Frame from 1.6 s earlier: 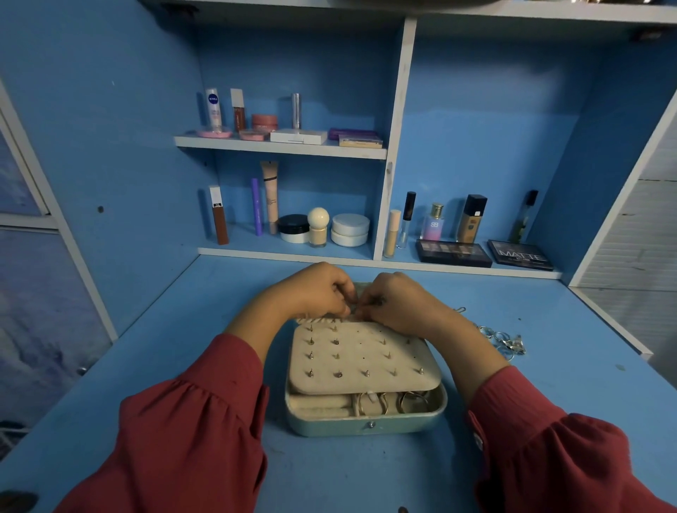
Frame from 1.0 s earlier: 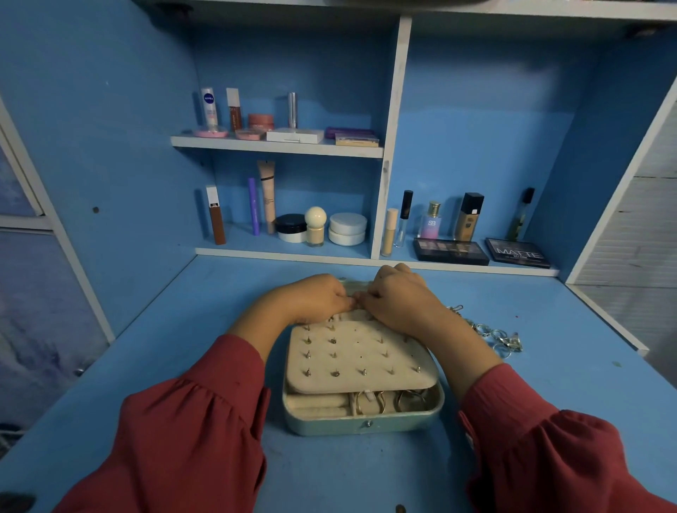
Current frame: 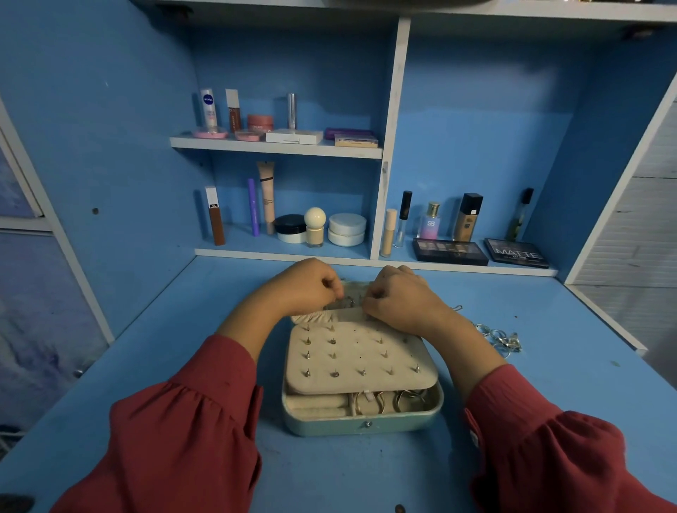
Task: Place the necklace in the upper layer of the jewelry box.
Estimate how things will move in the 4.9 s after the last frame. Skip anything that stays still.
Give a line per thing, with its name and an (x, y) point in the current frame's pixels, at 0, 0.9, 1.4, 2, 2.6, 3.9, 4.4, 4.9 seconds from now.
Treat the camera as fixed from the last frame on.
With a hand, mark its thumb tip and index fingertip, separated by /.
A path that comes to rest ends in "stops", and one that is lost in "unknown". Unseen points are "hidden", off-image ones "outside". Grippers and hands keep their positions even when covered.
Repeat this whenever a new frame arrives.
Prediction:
chain necklace with pendant: (457, 308) (457, 308) (457, 308) (457, 308) (457, 308) (444, 312) (396, 272) (358, 264)
left hand: (333, 293)/(346, 297) (341, 317)/(343, 315) (339, 316)/(343, 315) (345, 306)/(336, 316) (347, 313)/(349, 305) (346, 285)/(351, 289) (364, 279)/(367, 264) (359, 270)/(365, 265)
right hand: (362, 296)/(365, 308) (356, 306)/(358, 305) (354, 306)/(347, 305) (351, 297)/(360, 307) (360, 282)/(363, 308) (439, 285)/(429, 295) (394, 213)/(388, 226) (384, 202)/(375, 212)

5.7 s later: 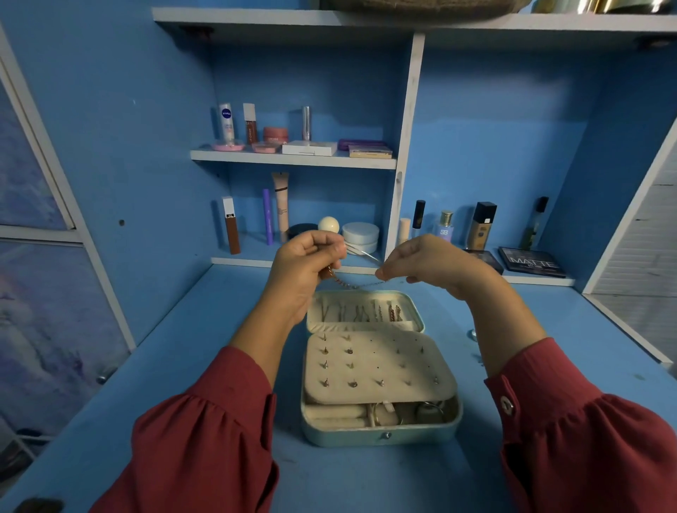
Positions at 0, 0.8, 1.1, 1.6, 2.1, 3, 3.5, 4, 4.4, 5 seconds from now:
chain necklace with pendant: (353, 277) (343, 288) (345, 296) (346, 301) stops
left hand: (343, 249)/(343, 241) (320, 280)/(326, 279) (319, 284)/(340, 286) (328, 288)/(336, 284) (324, 288)/(338, 290) (322, 290)/(338, 287) (325, 286)/(341, 283) (330, 290)/(343, 289) (327, 286)/(334, 288) (325, 305)/(339, 306)
right hand: (373, 274)/(379, 276) (366, 284)/(357, 285) (363, 291)/(349, 292) (360, 295)/(350, 299) (360, 295)/(356, 303) (358, 297)/(352, 304) (359, 296)/(345, 298) (356, 298)/(346, 301) (355, 302)/(346, 304) (355, 302)/(346, 308)

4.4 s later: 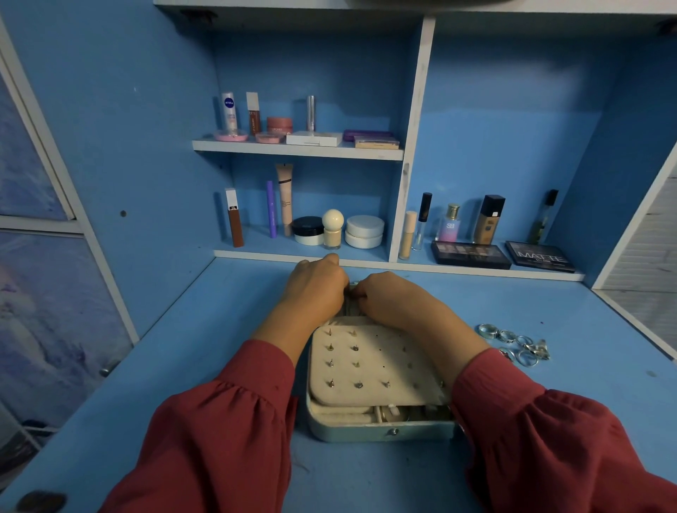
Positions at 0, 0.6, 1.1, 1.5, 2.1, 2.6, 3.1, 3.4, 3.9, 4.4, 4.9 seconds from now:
chain necklace with pendant: (350, 295) (351, 298) (349, 303) (350, 305) (351, 303) (360, 309) (363, 313) (365, 313) (362, 307) (362, 308) (354, 306)
left hand: (331, 279)/(339, 282) (330, 299)/(344, 300) (329, 309)/(344, 302) (328, 309)/(348, 306) (349, 309)/(355, 304) (356, 313)/(353, 314) (357, 316)/(362, 317) (364, 316)/(367, 320) (353, 304)/(361, 311) (357, 308)/(359, 314) (347, 298)/(350, 304)
right hand: (360, 296)/(350, 298) (360, 296)/(351, 303) (364, 296)/(349, 292) (360, 311)/(353, 315) (360, 305)/(359, 313) (370, 310)/(370, 311) (363, 316)/(375, 315) (364, 316)/(365, 314) (391, 293)/(382, 295) (365, 307)/(368, 311) (388, 299)/(388, 305)

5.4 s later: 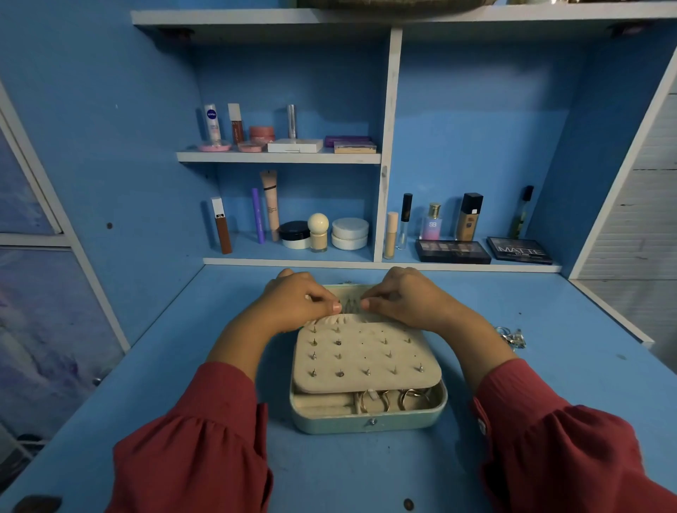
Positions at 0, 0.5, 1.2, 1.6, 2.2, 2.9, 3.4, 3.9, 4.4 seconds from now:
chain necklace with pendant: (346, 306) (343, 304) (351, 307) (343, 306) (333, 306) hidden hidden (327, 307) (342, 307)
left hand: (340, 301)/(340, 303) (339, 297)/(347, 295) (362, 292)/(351, 295) (347, 273)/(340, 290) (329, 265)/(329, 280) (321, 268)/(311, 306) (328, 274)/(316, 302) (341, 277)/(343, 299) (346, 307)/(339, 313)
right hand: (362, 301)/(361, 300) (380, 284)/(370, 283) (367, 295)/(357, 302) (361, 290)/(354, 303) (348, 292)/(339, 304) (328, 299)/(321, 308) (327, 303)/(318, 313) (372, 286)/(359, 293) (352, 304)/(357, 309)

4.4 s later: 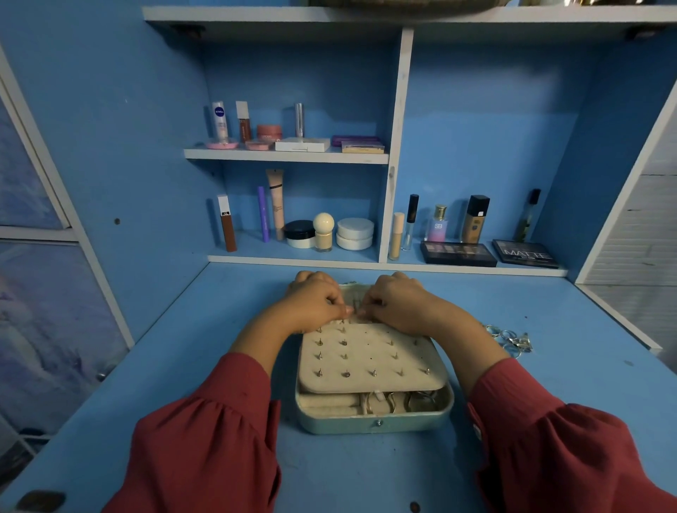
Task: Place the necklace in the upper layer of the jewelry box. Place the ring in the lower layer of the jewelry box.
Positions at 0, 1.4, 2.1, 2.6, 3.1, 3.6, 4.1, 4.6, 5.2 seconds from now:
mint green jewelry box: (372, 368) (372, 368) (373, 366) (365, 340) (365, 334) stops
chain necklace with pendant: (352, 307) (341, 298) (341, 298) (341, 298) (341, 298) (341, 298) (341, 298) hidden hidden
left hand: (351, 308)/(344, 313) (350, 293)/(352, 291) (311, 305)/(301, 317) (311, 280)/(302, 300) (303, 287)/(307, 291) (303, 315)/(312, 300) (305, 300)/(315, 297) (307, 294)/(312, 296) (313, 295)/(310, 291)
right hand: (357, 305)/(361, 309) (392, 283)/(383, 297) (414, 309)/(417, 320) (413, 294)/(413, 306) (419, 297)/(418, 295) (425, 319)/(413, 309) (421, 302)/(413, 301) (417, 283)/(411, 291) (408, 286)/(410, 291)

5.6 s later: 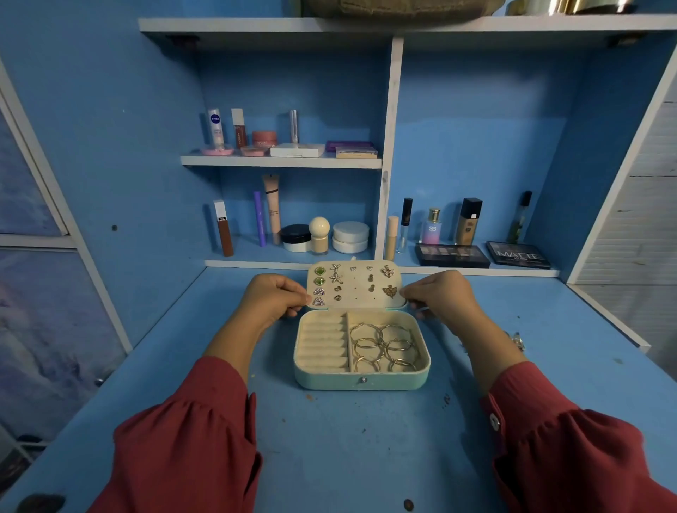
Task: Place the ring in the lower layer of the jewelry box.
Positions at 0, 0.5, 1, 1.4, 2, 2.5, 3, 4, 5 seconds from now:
left hand: (309, 303)/(304, 298) (308, 286)/(315, 279) (308, 288)/(315, 283) (306, 288)/(312, 281) (305, 286)/(315, 280) (305, 287)/(319, 281) (308, 277)/(317, 265) (458, 316)/(463, 313) (375, 278)/(368, 287)
right hand: (401, 292)/(404, 297) (403, 293)/(399, 286) (403, 291)/(395, 285) (402, 293)/(398, 285) (402, 293)/(398, 285) (403, 293)/(398, 285) (450, 299)/(448, 302) (485, 334)/(481, 327) (455, 271)/(471, 282)

